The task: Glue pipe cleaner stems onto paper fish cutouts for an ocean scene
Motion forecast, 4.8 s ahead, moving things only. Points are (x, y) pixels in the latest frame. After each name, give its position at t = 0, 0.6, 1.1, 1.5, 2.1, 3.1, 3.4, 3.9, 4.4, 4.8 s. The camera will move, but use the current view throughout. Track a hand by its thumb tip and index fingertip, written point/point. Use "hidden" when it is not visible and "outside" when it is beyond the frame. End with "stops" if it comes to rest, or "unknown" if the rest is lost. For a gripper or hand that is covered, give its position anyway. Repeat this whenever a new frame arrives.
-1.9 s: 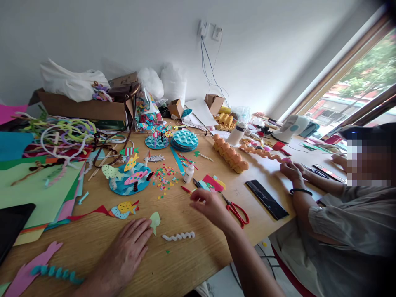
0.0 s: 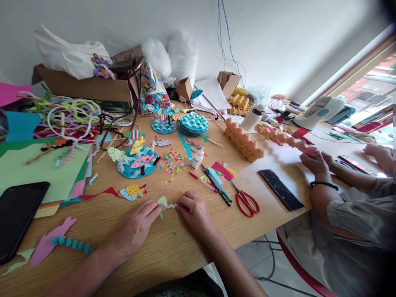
left hand: (145, 216)/(165, 207) (147, 216)/(164, 207) (147, 217)/(164, 206) (148, 215)/(165, 204) (151, 214)/(166, 207) (150, 207)/(153, 195) (149, 206)/(150, 193) (147, 204)/(148, 189) (160, 203)/(163, 195) (160, 202)/(163, 194)
right hand: (177, 206)/(175, 208) (171, 208)/(165, 209) (170, 208)/(163, 211) (170, 209)/(162, 210) (169, 209)/(162, 211) (170, 209)/(164, 208) (171, 208)/(163, 208) (173, 205)/(165, 207) (178, 204)/(167, 205) (174, 204)/(164, 204)

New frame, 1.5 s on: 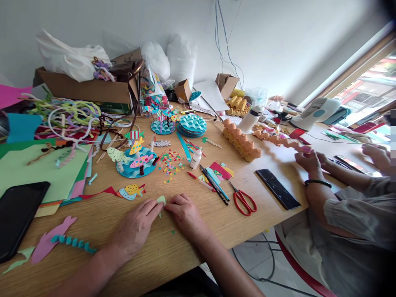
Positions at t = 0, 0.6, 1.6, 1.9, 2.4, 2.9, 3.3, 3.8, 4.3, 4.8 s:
pale green paper fish: (161, 202) (161, 201) (159, 205) (159, 205) (160, 203) (161, 201) (160, 201) (164, 200) (182, 191) (185, 196)
left hand: (147, 214)/(163, 203) (149, 213)/(165, 206) (149, 206)/(151, 194) (148, 204)/(149, 192) (145, 203)/(147, 188) (159, 202)/(161, 194) (159, 201)/(161, 193) (160, 201)/(162, 191) (172, 197)/(177, 188) (170, 202)/(174, 196)
right hand: (168, 208)/(161, 209) (168, 208)/(160, 209) (169, 208)/(162, 207) (169, 207)/(162, 207) (172, 204)/(163, 205) (176, 202)/(165, 203) (172, 203)/(162, 203) (178, 202)/(166, 202) (193, 197)/(182, 195) (197, 194)/(191, 196)

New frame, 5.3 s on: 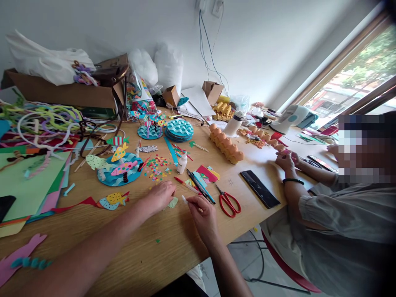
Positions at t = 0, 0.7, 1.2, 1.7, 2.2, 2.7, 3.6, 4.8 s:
pale green paper fish: (173, 202) (173, 202) (169, 202) (167, 205) (161, 210) (161, 211) (161, 211) (162, 203)
white coiled pipe cleaner: (185, 200) (191, 204) (182, 200) (181, 200) (170, 208) hidden hidden hidden
left hand: (171, 197)/(173, 200) (166, 195)/(174, 189) (170, 195)/(174, 188) (169, 198)/(175, 194) (159, 201)/(167, 196) (158, 202)/(168, 198) (159, 203)/(166, 204) (167, 207)/(168, 201)
right hand: (190, 202)/(185, 203) (189, 194)/(191, 191) (180, 191)/(182, 188) (179, 191)/(181, 188) (175, 208)/(168, 210) (173, 210)/(164, 212) (172, 211)/(164, 215) (171, 206)/(166, 209)

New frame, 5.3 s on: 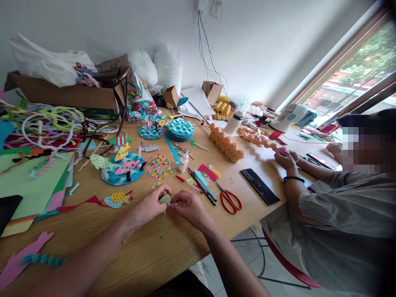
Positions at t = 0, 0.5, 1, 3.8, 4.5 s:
pale green paper fish: (165, 200) (166, 200) (168, 201) (194, 137) (196, 140)
white coiled pipe cleaner: (171, 205) hidden hidden hidden (204, 144)
left hand: (167, 205)/(171, 198) (168, 205)/(172, 197) (168, 207)/(175, 198) (169, 214)/(163, 222) (72, 182)/(80, 177)
right hand: (173, 206)/(170, 206) (171, 206)/(172, 206) (175, 207)/(176, 208) (196, 138)/(193, 136) (145, 190)/(141, 194)

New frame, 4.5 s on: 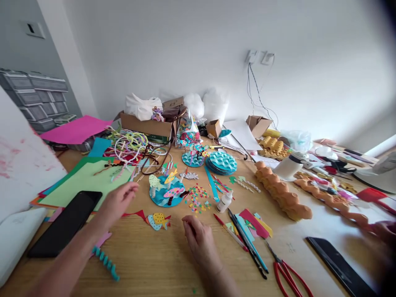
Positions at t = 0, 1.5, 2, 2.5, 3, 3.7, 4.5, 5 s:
pink coiled pipe cleaner: (119, 172) (97, 167) (201, 256) (191, 277) (175, 237) (185, 245) (193, 291) (193, 291)
light blue paper piece: (112, 178) (89, 171) (170, 246) (173, 237) (170, 226) (142, 199) (177, 228) (200, 258)
left hand: (136, 194)/(140, 191) (98, 172)/(96, 171) (165, 237)/(172, 246) (167, 235)/(172, 242) (172, 229)/(171, 234) (154, 205)/(149, 204) (176, 236)/(177, 224) (187, 261)/(193, 242)
right hand: (186, 222)/(181, 224) (186, 222)/(182, 225) (191, 234)/(179, 242) (175, 242)/(174, 245) (172, 239)/(177, 244) (180, 243)/(187, 253) (190, 246)/(188, 244) (216, 243)/(221, 249)

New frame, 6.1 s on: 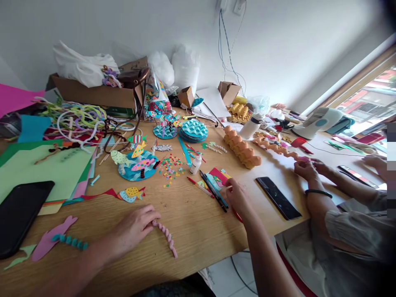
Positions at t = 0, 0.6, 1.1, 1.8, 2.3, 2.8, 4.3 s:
pink coiled pipe cleaner: (167, 235) (166, 210) (157, 203) (153, 206) (152, 211) (155, 211) (162, 208)
left hand: (152, 224)/(160, 226) (148, 210)/(151, 214) (149, 205)/(152, 203) (150, 206)/(152, 206) (153, 207)/(150, 211) (153, 208)/(152, 205) (151, 205)/(150, 204)
right hand: (230, 188)/(225, 186) (179, 218)/(168, 208) (168, 199)/(165, 200) (155, 206)/(154, 211) (155, 211)/(152, 218) (156, 211)/(156, 219) (155, 212)/(157, 208)

